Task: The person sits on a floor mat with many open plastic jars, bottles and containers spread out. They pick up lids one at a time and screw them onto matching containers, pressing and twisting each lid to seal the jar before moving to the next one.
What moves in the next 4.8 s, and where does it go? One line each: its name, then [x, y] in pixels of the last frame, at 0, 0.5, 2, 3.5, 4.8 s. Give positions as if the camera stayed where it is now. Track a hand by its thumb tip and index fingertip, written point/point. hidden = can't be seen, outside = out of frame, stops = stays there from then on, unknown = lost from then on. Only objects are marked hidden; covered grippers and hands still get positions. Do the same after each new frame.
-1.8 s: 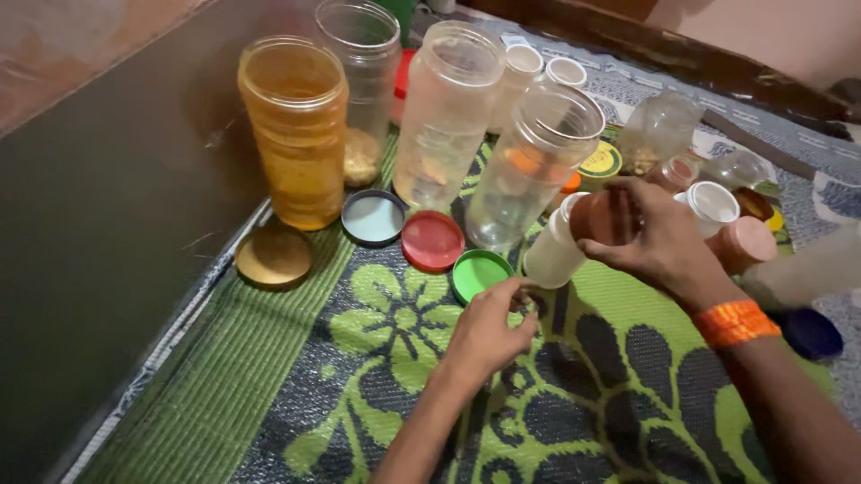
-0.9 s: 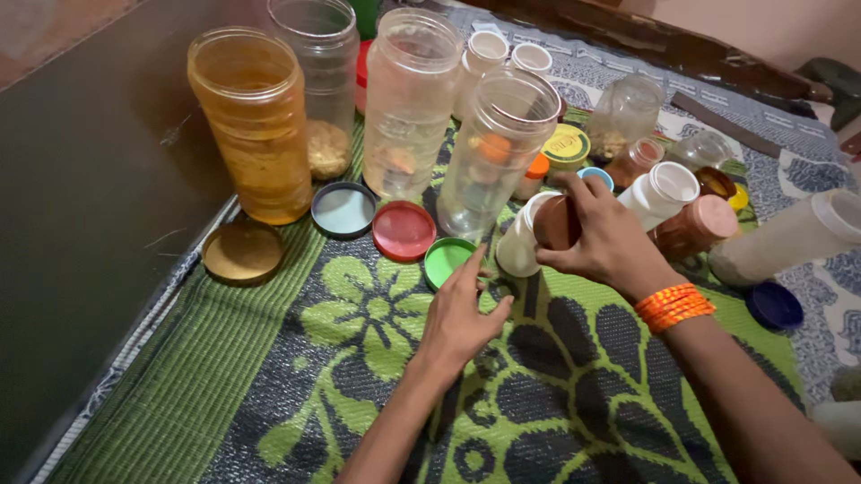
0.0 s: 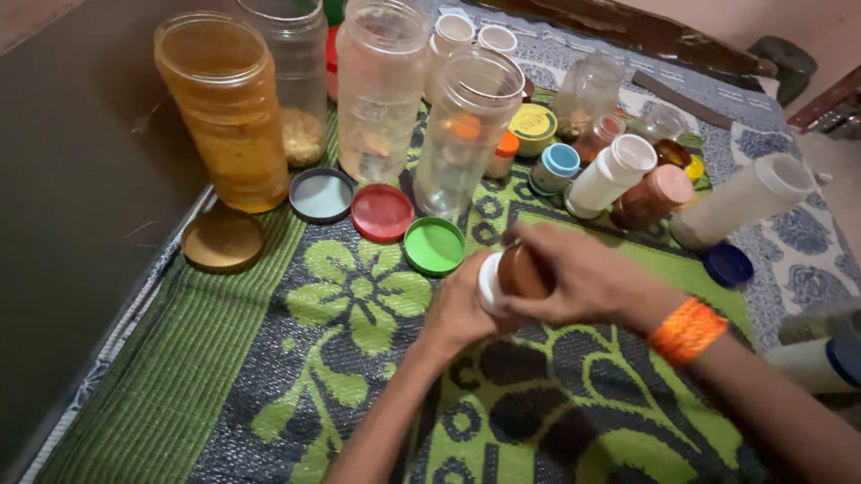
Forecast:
white plastic jar: [495, 284] [473, 304] [464, 306] [811, 315] [794, 298]
brown screw lid: [523, 272] [491, 294] [480, 286] outside [852, 282]
left hand: [517, 322]/[504, 254] [512, 317]/[500, 266] [499, 324]/[492, 282] [529, 321]/[528, 304] [512, 314]/[510, 306]
right hand: [508, 310]/[505, 242] [466, 291]/[500, 242] [470, 314]/[463, 252] [834, 319]/[837, 264] [747, 286]/[754, 265]

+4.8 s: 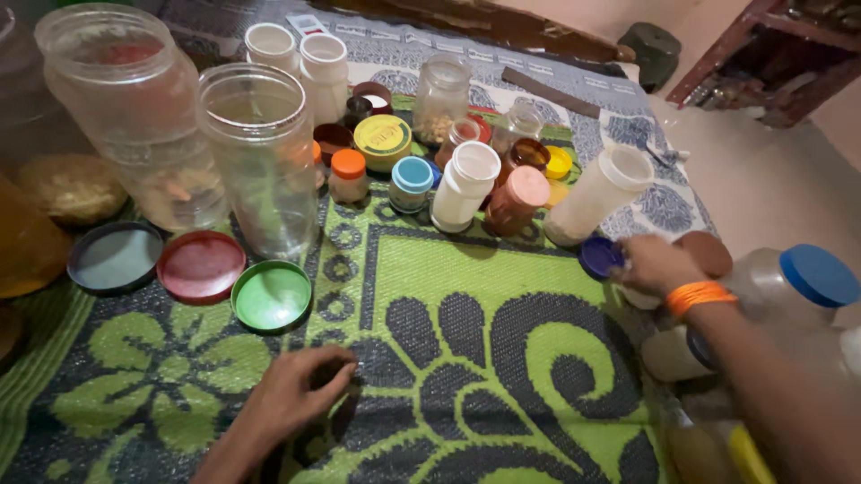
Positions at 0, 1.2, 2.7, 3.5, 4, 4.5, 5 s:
tall frosted plastic jar: [599, 195] [599, 195] [353, 355] [363, 356] [362, 349] [360, 390] [372, 374]
dark blue screw lid: [601, 257] [634, 157] [298, 378] [307, 389] [294, 387] [289, 431] [315, 409]
left hand: [350, 371]/[352, 359] [365, 396]/[363, 376] [354, 404]/[334, 324] [354, 429]/[343, 328] [360, 404]/[335, 330] [337, 455]/[367, 376] [358, 451]/[370, 350]
right hand: [611, 275]/[616, 251] [615, 156]/[652, 143] [333, 403]/[289, 329] [347, 413]/[300, 345] [322, 401]/[298, 320] [364, 474]/[291, 399] [347, 436]/[312, 381]

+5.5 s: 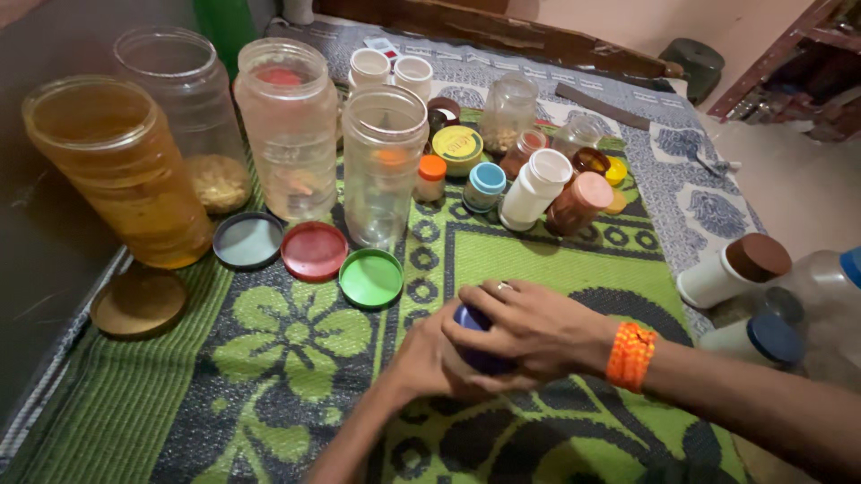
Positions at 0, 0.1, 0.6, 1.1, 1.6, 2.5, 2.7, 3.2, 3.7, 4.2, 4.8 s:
tall frosted plastic jar: [464, 348] [461, 349] [464, 356] [458, 345] [457, 350] [472, 359] [472, 336] [476, 361] [479, 345] [467, 359] [467, 341]
dark blue screw lid: [482, 337] [477, 339] [485, 349] [479, 331] [474, 340] [495, 350] [494, 320] [499, 351] [501, 330] [488, 347] [485, 329]
left hand: [486, 385]/[480, 301] [482, 392]/[485, 306] [482, 388]/[481, 314] [481, 379]/[474, 310] [478, 386]/[482, 320] [497, 398]/[488, 318] [500, 377]/[479, 318] [490, 402]/[490, 318] [509, 385]/[485, 314] [491, 390]/[478, 322] [503, 385]/[481, 318]
right hand: [473, 382]/[447, 326] [468, 381]/[443, 328] [484, 388]/[453, 345] [466, 367]/[452, 304] [473, 373]/[444, 317] [495, 392]/[455, 332] [481, 353]/[481, 286] [508, 400]/[459, 326] [470, 358]/[512, 297] [481, 388]/[460, 314] [472, 375]/[462, 304]

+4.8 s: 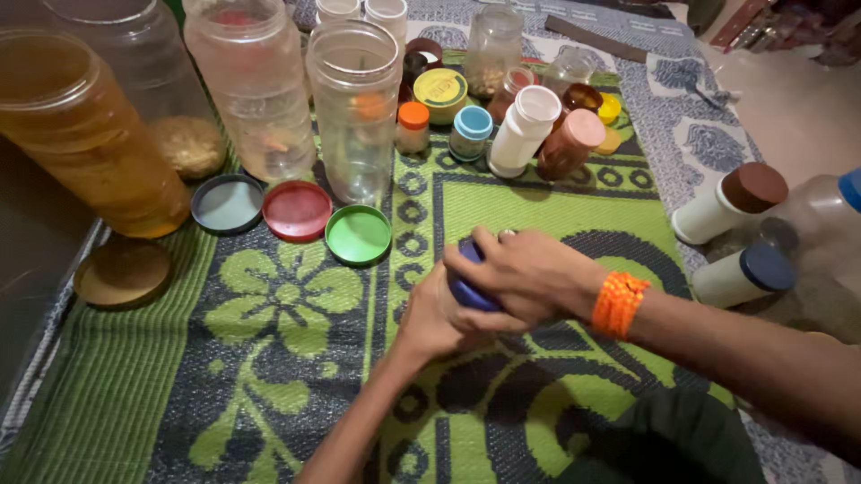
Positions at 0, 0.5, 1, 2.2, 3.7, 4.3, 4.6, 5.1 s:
tall frosted plastic jar: [459, 289] [461, 285] [612, 185] [710, 164] stops
dark blue screw lid: [475, 274] [479, 268] [672, 119] [765, 130] stops
white plastic jar with grains: [523, 130] [523, 130] [523, 130] [527, 125] [430, 258] [442, 258] [430, 261] [422, 262]
brown screw lid: hidden hidden hidden hidden [527, 131] [491, 164] [456, 231] [434, 242]
left hand: [495, 329]/[472, 265] [497, 313]/[471, 255] [482, 294]/[444, 221] [440, 265]/[425, 220] [450, 261]/[429, 215] [452, 273]/[438, 222] [451, 273]/[435, 217] [453, 274]/[430, 214]
right hand: [464, 321]/[451, 251] [460, 305]/[460, 242] [640, 147]/[655, 117] [537, 130]/[565, 61] [514, 171]/[519, 159] [503, 156]/[511, 141] [470, 215]/[464, 201] [458, 279]/[411, 216]

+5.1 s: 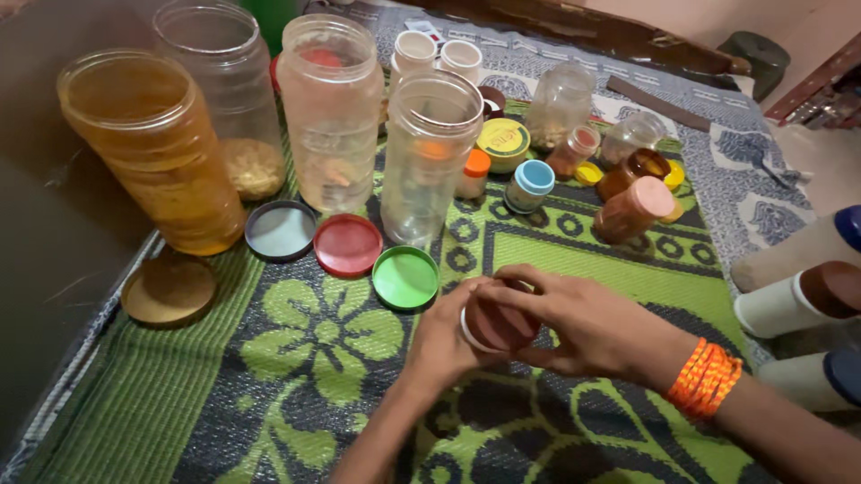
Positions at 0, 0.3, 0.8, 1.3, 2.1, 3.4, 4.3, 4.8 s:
white plastic jar with grains: [474, 327] [473, 323] [474, 327] [477, 330] hidden [474, 324] [485, 373] [497, 361]
brown screw lid: [500, 316] [499, 313] [501, 316] [502, 324] [487, 315] [494, 317] [503, 367] [519, 357]
left hand: [512, 350]/[493, 281] [507, 351]/[493, 283] [515, 354]/[494, 283] [514, 349]/[495, 285] [498, 333]/[493, 289] [495, 338]/[486, 289] [503, 418]/[526, 363] [529, 383]/[518, 338]
right hand: [523, 361]/[480, 285] [508, 352]/[523, 289] [487, 369]/[481, 256] [497, 369]/[482, 284] [465, 330]/[494, 277] [470, 340]/[484, 275] [535, 415]/[485, 377] [522, 394]/[489, 347]

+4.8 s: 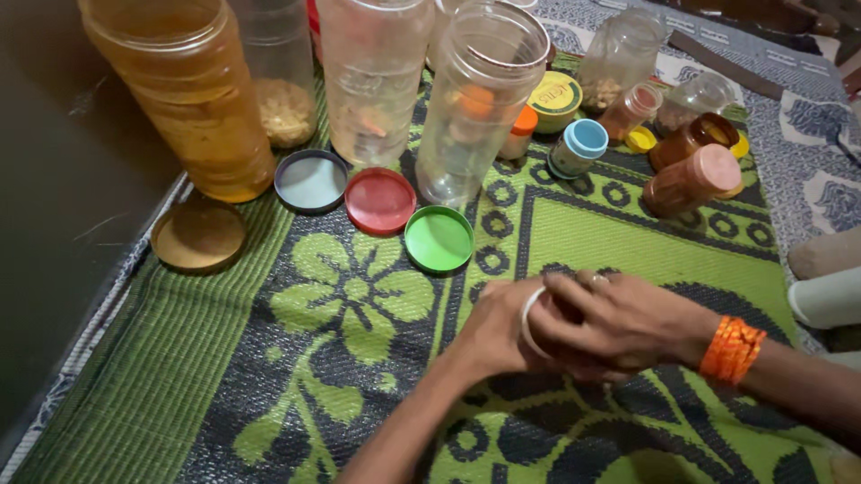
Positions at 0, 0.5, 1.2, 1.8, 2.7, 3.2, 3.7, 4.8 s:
brown screw lid: [558, 323] [557, 339] [558, 314] [559, 329] [559, 295] [563, 299] [557, 317] [561, 316]
left hand: [567, 349]/[559, 303] [543, 387]/[567, 323] [568, 359]/[559, 293] [562, 372]/[563, 305] [590, 349]/[556, 305] [586, 354]/[563, 289] [573, 348]/[560, 299] [549, 362]/[547, 287]
right hand: [557, 360]/[527, 309] [591, 393]/[544, 359] [547, 340]/[541, 284] [558, 370]/[534, 297] [544, 311]/[537, 279] [543, 312]/[531, 283] [537, 322]/[542, 284] [536, 341]/[550, 270]

